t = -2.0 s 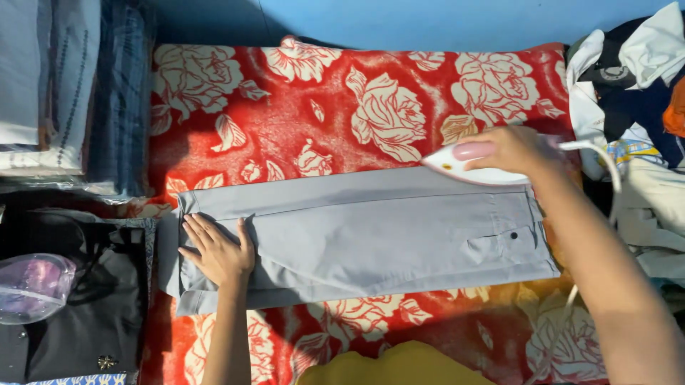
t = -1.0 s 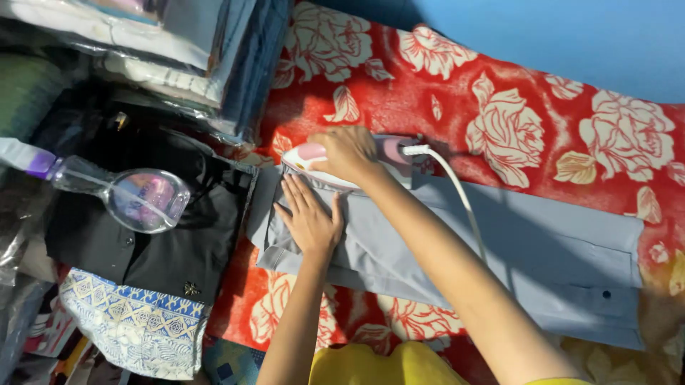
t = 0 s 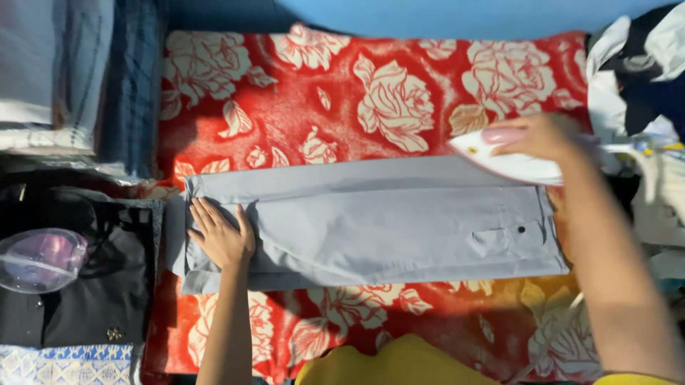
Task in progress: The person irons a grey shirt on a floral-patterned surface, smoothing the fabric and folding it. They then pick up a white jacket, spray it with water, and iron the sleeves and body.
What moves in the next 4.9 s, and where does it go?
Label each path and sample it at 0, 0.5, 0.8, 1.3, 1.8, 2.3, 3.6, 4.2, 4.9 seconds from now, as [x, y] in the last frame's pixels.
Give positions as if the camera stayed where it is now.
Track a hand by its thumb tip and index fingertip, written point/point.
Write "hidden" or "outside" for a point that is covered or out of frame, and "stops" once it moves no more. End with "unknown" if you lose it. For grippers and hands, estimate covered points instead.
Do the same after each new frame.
pink and white iron: [519, 156] [508, 251] [490, 271] [389, 281] [344, 285] [287, 298] [487, 277] [562, 308] hidden
grey button-up shirt: [370, 225] [370, 225] [370, 225] [370, 225] [370, 225] [370, 225] [370, 225] [370, 225] [361, 212]
left hand: [242, 207]/[201, 200] [238, 218]/[212, 197] [329, 259]/[312, 221] [314, 258]/[303, 223] [207, 276]/[185, 260] [189, 294]/[179, 290] [302, 235]/[295, 205] [237, 274]/[200, 267] [193, 277]/[186, 278]
right hand: [496, 157]/[499, 130] [482, 274]/[485, 244] [462, 286]/[466, 259] [370, 288]/[366, 255] [331, 292]/[324, 265] [272, 308]/[268, 279] [463, 261]/[473, 232] [544, 287]/[554, 257] [198, 169]/[194, 165]

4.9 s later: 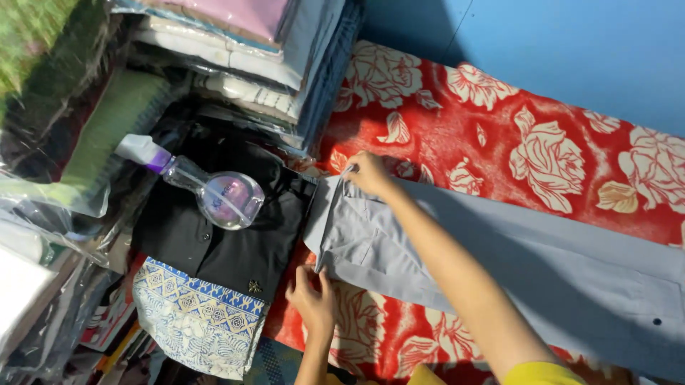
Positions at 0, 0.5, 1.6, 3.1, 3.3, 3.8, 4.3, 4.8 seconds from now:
grey button-up shirt: [495, 267] [403, 238] [489, 275] [533, 262] [591, 228] [529, 221] [524, 222] [525, 256]
left hand: [321, 271]/[315, 269] [231, 265]/[230, 259] [628, 354]/[620, 356] [469, 264]/[447, 245] [511, 285]/[484, 263] [441, 263]/[434, 258] [442, 258]/[434, 257] [505, 308]/[498, 270]
right hand: [348, 176]/[346, 171] [292, 133]/[282, 131] [574, 240]/[576, 223] [645, 228]/[682, 247] outside [554, 305]/[565, 307] [539, 318]/[538, 324] [530, 317]/[559, 300]

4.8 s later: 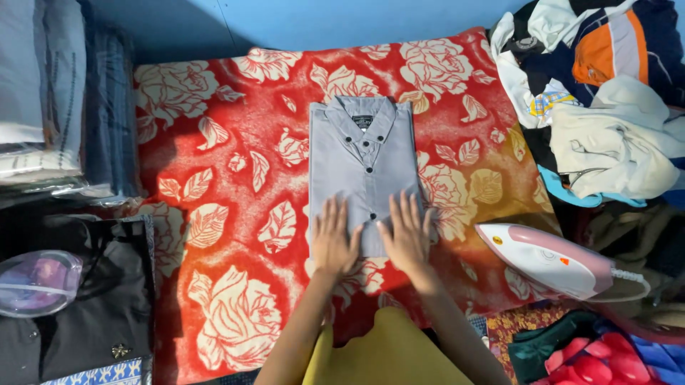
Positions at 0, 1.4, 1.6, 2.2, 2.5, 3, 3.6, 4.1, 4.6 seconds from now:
pink and white iron: [548, 260] [403, 214] [407, 235] [406, 187] [415, 156] [366, 149] [349, 150] [330, 184] [317, 176]
left hand: [358, 228]/[340, 202] [357, 232]/[351, 202] [367, 230]/[353, 203] [380, 234]/[355, 203] [380, 232]/[354, 201] [384, 230]/[343, 200] [376, 226]/[337, 203] [335, 278]/[309, 248] [334, 284]/[308, 253]
right hand: [385, 224]/[397, 198] [396, 192]/[396, 168] [400, 215]/[397, 186] [405, 161]/[412, 142] [417, 123]/[426, 108] [346, 133]/[346, 115] [333, 137]/[322, 117] [322, 157]/[328, 129] [307, 147]/[314, 125]

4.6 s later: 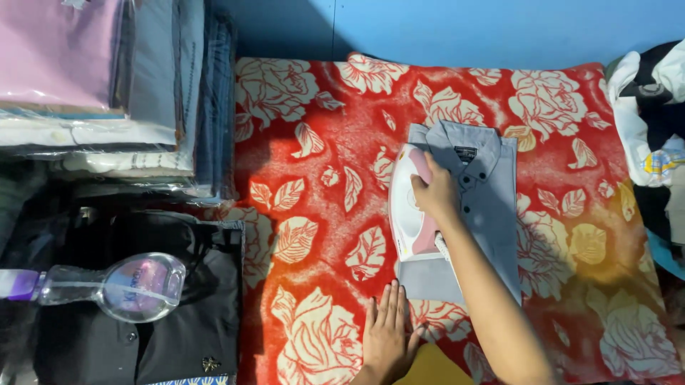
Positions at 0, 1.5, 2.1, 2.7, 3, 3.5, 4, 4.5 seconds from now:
pink and white iron: [417, 205] [440, 242] [433, 193] [412, 305] [494, 300] [512, 289] [524, 210] [614, 230]
left hand: [423, 327]/[400, 289] [414, 327]/[399, 290] [413, 326]/[399, 289] [345, 297]/[335, 273] [429, 284]/[424, 255] [461, 298]/[433, 250] [466, 294]/[439, 249] [436, 297]/[432, 271]
right hand: [416, 176]/[426, 152] [448, 221]/[472, 202] [431, 171]/[443, 146] [403, 293]/[411, 251] [504, 284]/[516, 248] [508, 272]/[518, 239] [531, 188]/[541, 165] [615, 211]/[629, 182]

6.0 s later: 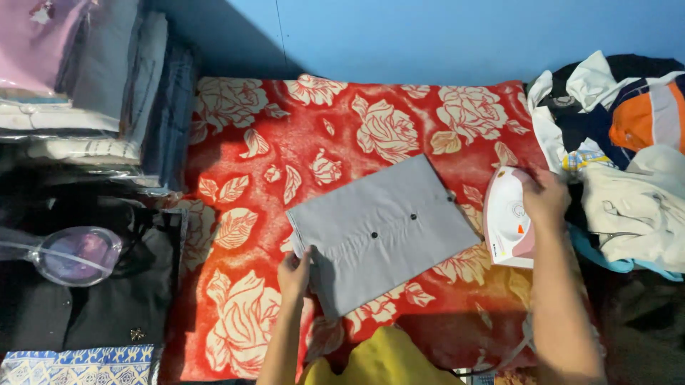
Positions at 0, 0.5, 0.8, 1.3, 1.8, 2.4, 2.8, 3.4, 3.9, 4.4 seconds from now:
pink and white iron: [513, 219] [478, 207] [408, 244] [413, 253] [419, 273] [341, 242] [339, 259] [392, 266] [444, 266] [356, 191]
left hand: [309, 249]/[307, 255] [323, 247]/[305, 251] [324, 247]/[305, 249] [320, 248]/[302, 247] [319, 248]/[301, 246] [286, 260]/[283, 255] [280, 261]/[280, 257] [325, 249]/[315, 224] [335, 254]/[315, 227] [326, 245]/[319, 232]
right hand: [522, 179]/[533, 173] [487, 211]/[494, 203] [416, 241]/[421, 225] [422, 255]/[427, 239] [429, 272]/[436, 257] [338, 235]/[348, 227] [341, 255]/[351, 245] [395, 267]/[404, 256] [456, 267]/[456, 249] [365, 188]/[353, 176]

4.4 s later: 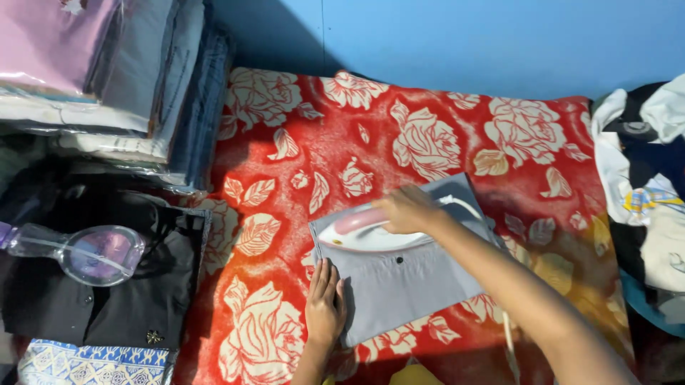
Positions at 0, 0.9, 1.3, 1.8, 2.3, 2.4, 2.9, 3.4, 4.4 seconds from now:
pink and white iron: [380, 227] [510, 197] [491, 270] [453, 290] [523, 279] [541, 285] [575, 302] stops
clear spray bottle with purple nozzle: [75, 250] [75, 250] [75, 250] [75, 250] [75, 250] [75, 250] [75, 250] [75, 250] [231, 180]
left hand: [342, 283]/[335, 267] [339, 284]/[333, 270] [365, 290]/[353, 256] [358, 286]/[353, 256] [358, 289]/[352, 258] [358, 289]/[352, 259] [355, 293]/[346, 263] [150, 256]/[69, 294] [250, 193]/[204, 190]
right hand: [390, 224]/[378, 209] [521, 192]/[528, 176] [507, 270]/[513, 252] [475, 297]/[464, 277] [541, 280]/[538, 258] [560, 285]/[561, 264] [511, 256]/[526, 234] [461, 233]/[476, 224] [455, 235]/[472, 227]

